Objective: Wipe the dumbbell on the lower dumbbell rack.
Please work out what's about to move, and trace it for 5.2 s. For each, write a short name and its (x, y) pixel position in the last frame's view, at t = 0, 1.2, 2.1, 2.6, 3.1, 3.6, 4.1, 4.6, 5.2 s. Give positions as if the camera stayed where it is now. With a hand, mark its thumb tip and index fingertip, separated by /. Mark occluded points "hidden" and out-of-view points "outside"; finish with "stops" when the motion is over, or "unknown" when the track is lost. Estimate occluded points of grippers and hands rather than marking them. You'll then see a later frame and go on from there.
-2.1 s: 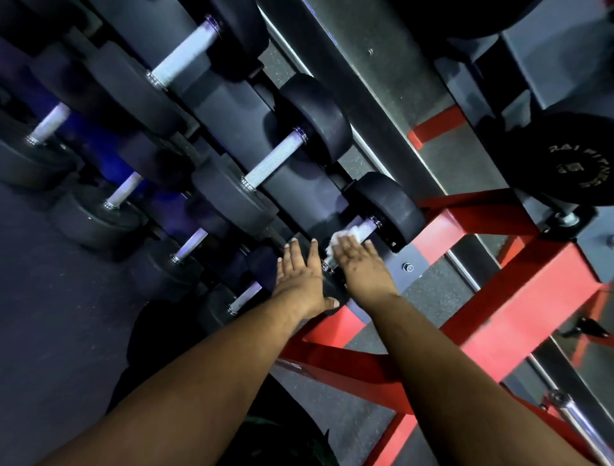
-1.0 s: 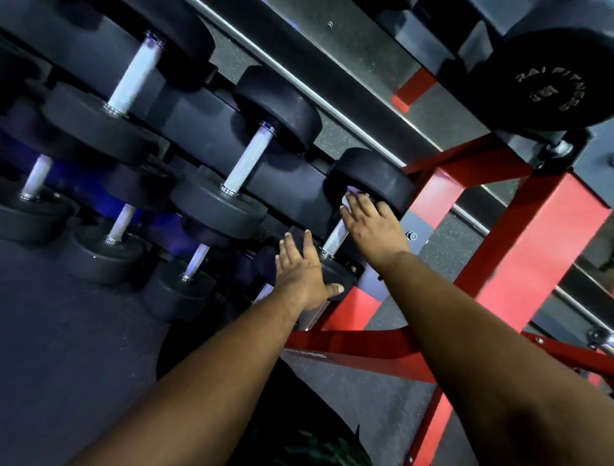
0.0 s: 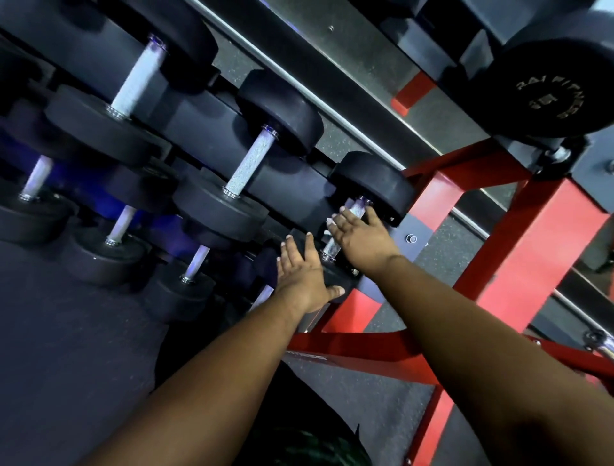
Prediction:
small white wipe: (336, 223) (334, 235) (327, 247) (252, 175) (248, 145) (229, 177) (250, 147) (262, 152) (232, 174)
left hand: (343, 288)/(303, 231) (339, 291)/(301, 230) (336, 290)/(304, 229) (246, 226)/(202, 172) (243, 224)/(198, 159) (240, 225)/(198, 161) (235, 226)/(202, 161) stops
right hand: (343, 239)/(330, 219) (331, 242)/(328, 234) (339, 256)/(324, 239) (274, 193)/(247, 166) (262, 182)/(247, 140) (252, 196)/(234, 177) (266, 185)/(251, 146) (248, 160)/(262, 155) (220, 156)/(233, 166)

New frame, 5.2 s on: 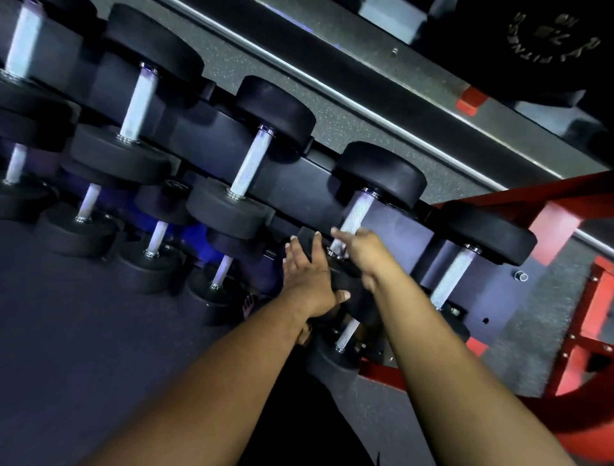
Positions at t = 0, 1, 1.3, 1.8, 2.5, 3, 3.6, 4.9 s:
small white wipe: (342, 242) (349, 208) (348, 214) (358, 225) (359, 217) (359, 233) (351, 205) (368, 206)
right hand: (331, 227)/(341, 234) (351, 194)/(352, 196) (346, 198)/(349, 201) (341, 220)/(345, 221) (357, 205)/(357, 206) (349, 238)/(342, 228) (349, 235)/(348, 210) (352, 242)/(365, 211)

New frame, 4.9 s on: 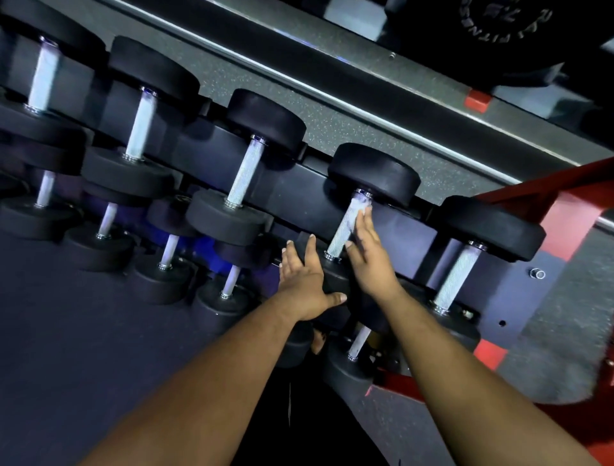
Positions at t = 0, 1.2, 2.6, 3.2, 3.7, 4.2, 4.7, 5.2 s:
small white wipe: (363, 207) (333, 230) (260, 196) (234, 170) (244, 163) (250, 158) (239, 174) (251, 166)
left hand: (345, 295)/(307, 233) (344, 294)/(308, 233) (241, 257)/(206, 208) (239, 232)/(199, 181) stops
right hand: (348, 244)/(359, 212) (333, 239)/(329, 233) (273, 214)/(260, 193) (247, 198)/(229, 173) (263, 197)/(239, 167) (264, 194)/(245, 162) (247, 200)/(238, 173) (236, 178)/(264, 158)

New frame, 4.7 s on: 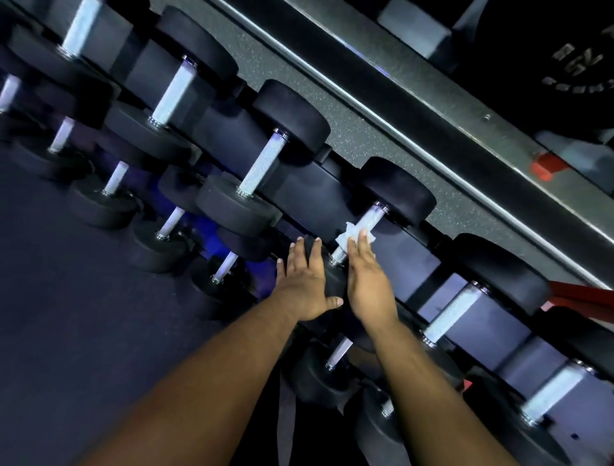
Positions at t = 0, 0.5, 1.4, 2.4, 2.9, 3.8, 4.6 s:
small white wipe: (353, 236) (367, 231) (356, 222) (341, 245) (381, 224) (347, 239) (345, 236)
right hand: (355, 265)/(352, 236) (352, 242)/(380, 224) (360, 214)/(360, 213) (347, 237)/(339, 238) (375, 226)/(370, 218) (355, 263)/(343, 248) (350, 261)/(337, 248)

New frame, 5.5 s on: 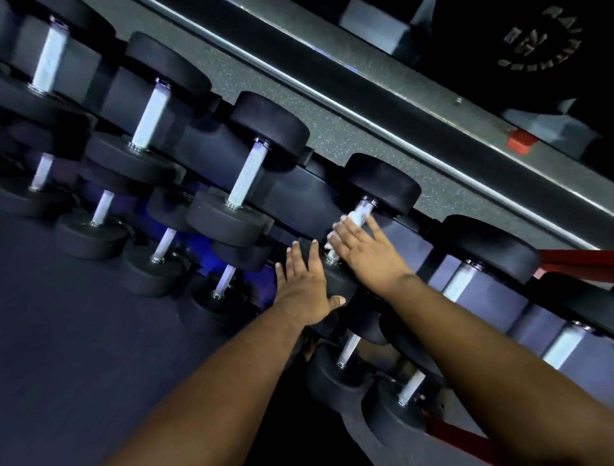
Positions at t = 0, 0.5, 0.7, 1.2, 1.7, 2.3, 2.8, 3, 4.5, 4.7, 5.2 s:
small white wipe: (343, 229) (364, 222) (355, 238) (348, 214) (346, 259) (277, 211) (238, 177) (238, 181) (262, 161) (247, 195) (251, 154)
left hand: (346, 298)/(310, 239) (342, 297)/(309, 239) (343, 298)/(309, 240) (342, 298)/(310, 239) (344, 299)/(310, 240) (247, 247)/(211, 198) (242, 235)/(202, 181) (241, 237)/(206, 182) stops
right hand: (353, 253)/(335, 231) (357, 241)/(359, 221) (356, 249)/(348, 231) (354, 210)/(344, 213) (349, 265)/(339, 261) (291, 226)/(277, 207) (256, 195)/(244, 179) (258, 206)/(245, 186) (262, 164)/(248, 161) (247, 203)/(242, 207) (233, 151)/(246, 150)

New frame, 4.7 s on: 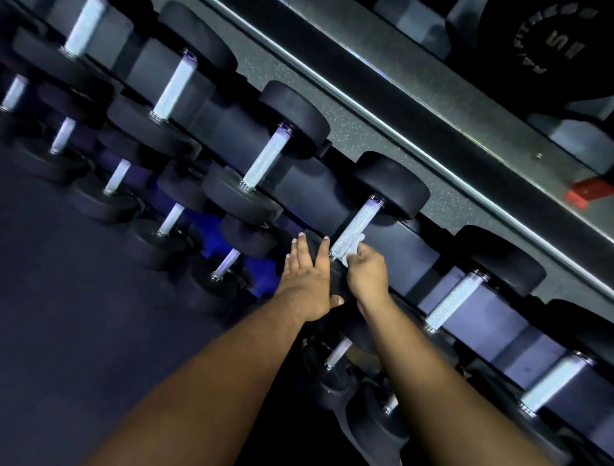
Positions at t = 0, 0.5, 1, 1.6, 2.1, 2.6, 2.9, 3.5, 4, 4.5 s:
small white wipe: (352, 249) (371, 214) (347, 229) (361, 219) (355, 216) (361, 243) (364, 236) (341, 230) (340, 236) (343, 230)
right hand: (352, 257)/(344, 259) (355, 209)/(363, 207) (340, 225)/(342, 225) (358, 220)/(355, 217) (357, 213)/(353, 211) (358, 245)/(349, 242) (356, 248)/(347, 243) (351, 251)/(342, 225) (360, 233)/(352, 226) (367, 254)/(348, 227)

